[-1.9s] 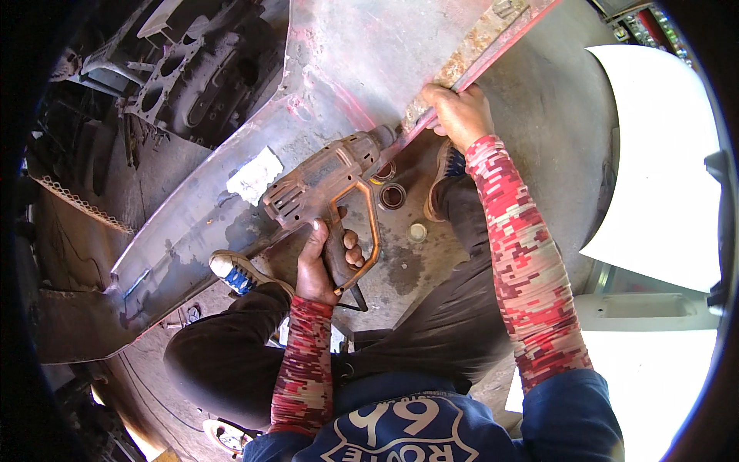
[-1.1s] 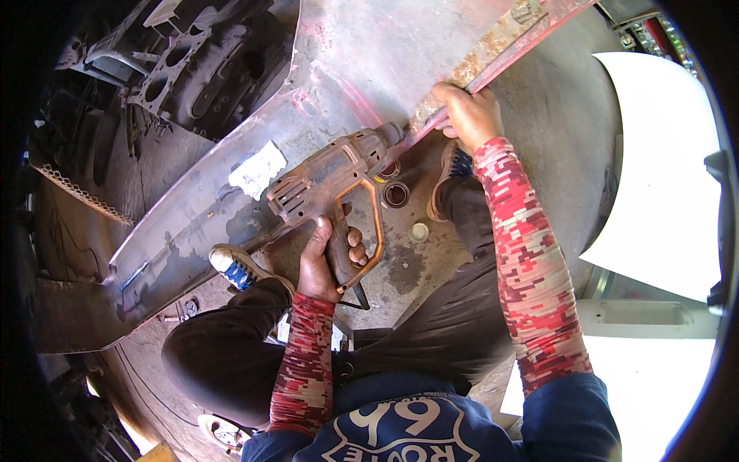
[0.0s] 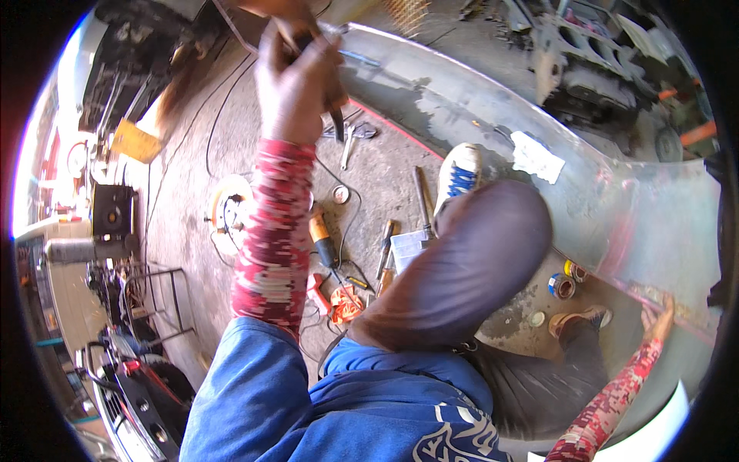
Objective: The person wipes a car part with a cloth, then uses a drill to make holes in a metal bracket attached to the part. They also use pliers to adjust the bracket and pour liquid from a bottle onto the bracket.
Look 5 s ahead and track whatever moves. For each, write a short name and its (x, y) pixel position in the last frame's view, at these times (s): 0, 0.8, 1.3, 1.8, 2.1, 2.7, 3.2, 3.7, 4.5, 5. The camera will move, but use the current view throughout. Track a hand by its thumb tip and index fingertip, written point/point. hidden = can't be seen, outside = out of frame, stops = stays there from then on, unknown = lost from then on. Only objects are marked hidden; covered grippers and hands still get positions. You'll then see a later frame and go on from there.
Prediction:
orange heat gun: (289, 16) (375, 191) (374, 190) (374, 190) hidden hidden hidden hidden hidden hidden
yellow-handled pliers: hidden hidden hidden hidden (346, 72) (606, 293) (612, 296) stops
left hand: (323, 48)/(320, 37) (365, 226)/(360, 211) (348, 273)/(343, 278) (339, 236)/(345, 240) (361, 99)/(374, 98) (596, 304)/(607, 284) (595, 308)/(608, 287) (595, 313)/(608, 288) (598, 315)/(612, 294) (600, 312)/(613, 293)
right hand: (672, 297)/(667, 294) (677, 313)/(671, 315) (673, 317)/(670, 316) (663, 299)/(659, 302) (660, 294)/(657, 293) (659, 297)/(654, 294) (658, 304)/(655, 299) (649, 295)/(656, 295) (656, 288)/(659, 295) (657, 285)/(660, 299)

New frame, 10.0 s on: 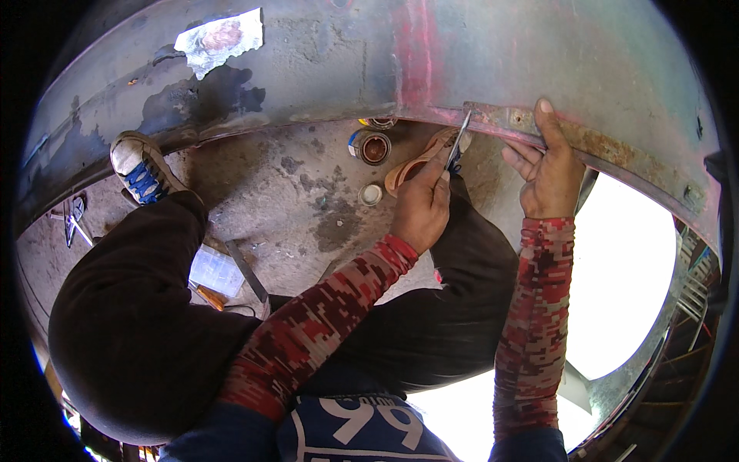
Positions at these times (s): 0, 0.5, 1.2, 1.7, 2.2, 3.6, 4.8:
yellow-handled pliers: (457, 142) (455, 140) (456, 144) (457, 140) (456, 141) hidden (257, 312)
left hand: (443, 176)/(447, 150) (442, 177)/(444, 148) (441, 173)/(444, 147) (441, 174)/(444, 147) (442, 173)/(445, 147) (338, 198)/(338, 179) (231, 282)/(220, 223)
right hand: (544, 100)/(536, 106) (544, 100)/(536, 107) (545, 99)/(537, 106) (545, 99)/(538, 107) (544, 100)/(536, 105) (501, 68)/(490, 99) (497, 90)/(502, 96)

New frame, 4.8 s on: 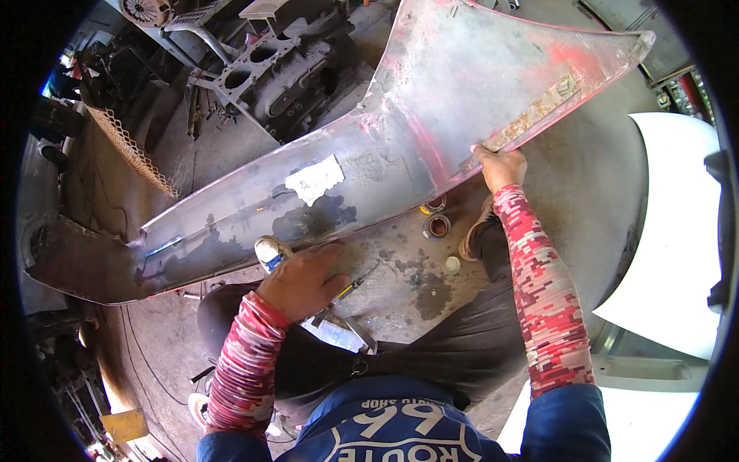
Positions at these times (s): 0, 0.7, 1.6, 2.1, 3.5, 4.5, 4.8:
plastic Coca-Cola bottle with yellow cap: (560, 316) (560, 316) (560, 316) (564, 321) (416, 276) (417, 245) (409, 238)
left hand: (340, 280)/(335, 254) (366, 272)/(350, 247) (343, 281)/(337, 245) (341, 277)/(326, 219) (415, 300)/(399, 249) (416, 259)/(393, 227) (412, 250)/(387, 214)
right hand: (475, 147)/(485, 149) (539, 155)/(552, 152) (548, 321)/(573, 326) (558, 303)/(562, 303) (500, 153)/(505, 168) (489, 144)/(496, 147) (487, 145)/(490, 142)

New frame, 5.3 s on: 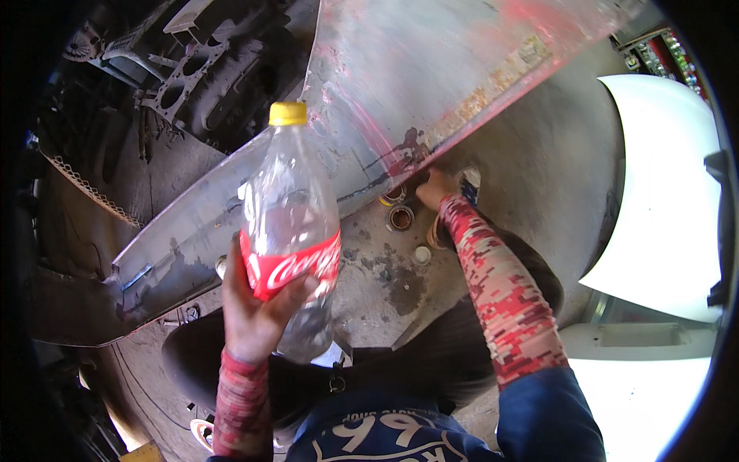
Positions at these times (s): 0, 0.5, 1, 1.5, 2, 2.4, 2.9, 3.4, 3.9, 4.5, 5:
plastic Coca-Cola bottle with yellow cap: (291, 248) (283, 241) (295, 253) (347, 265) (362, 238) (371, 239) (372, 238) (368, 243) (368, 235) (384, 248) (396, 250)
small open blue-labelled can: (400, 218) (394, 219) (403, 251) (416, 272) stops
small open yellow can: (393, 196) (389, 201) (397, 225) (416, 246) stops
left hand: (314, 279)/(274, 227) (303, 272)/(260, 234) (317, 286)/(274, 240) (354, 282)/(322, 239) (368, 254)/(339, 204) (378, 254)/(351, 204) (379, 248)/(355, 205) (377, 257)/(349, 211) (378, 249)/(351, 206) (395, 255)/(367, 217) (408, 257)/(377, 223)
right hand: (421, 187)/(429, 169) (385, 204)/(390, 183) (404, 239)/(405, 214) (440, 197)/(458, 171) (451, 115)/(458, 121) (450, 116)/(458, 131) (453, 117)/(456, 130) (452, 124)/(447, 122) (447, 115)/(455, 128) stops

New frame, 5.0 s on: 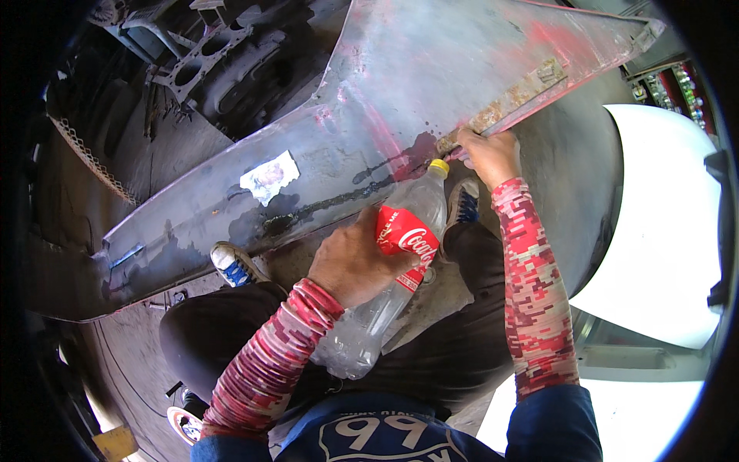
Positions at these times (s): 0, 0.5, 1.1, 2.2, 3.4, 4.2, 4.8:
plastic Coca-Cola bottle with yellow cap: (400, 248) (397, 254) (375, 228) (394, 242) (390, 239) (400, 226) (406, 217)
left hand: (412, 255)/(383, 220) (412, 283)/(373, 235) (390, 252)/(348, 215) (394, 266)/(368, 200) (398, 251)/(366, 191) (398, 250)/(370, 189) (400, 248)/(376, 181)
right hand: (462, 127)/(466, 140) (456, 142)/(460, 138) (462, 144)/(466, 137) (457, 137)/(462, 140) (468, 121)/(469, 141) (487, 112)/(485, 125) (496, 113)/(493, 121)

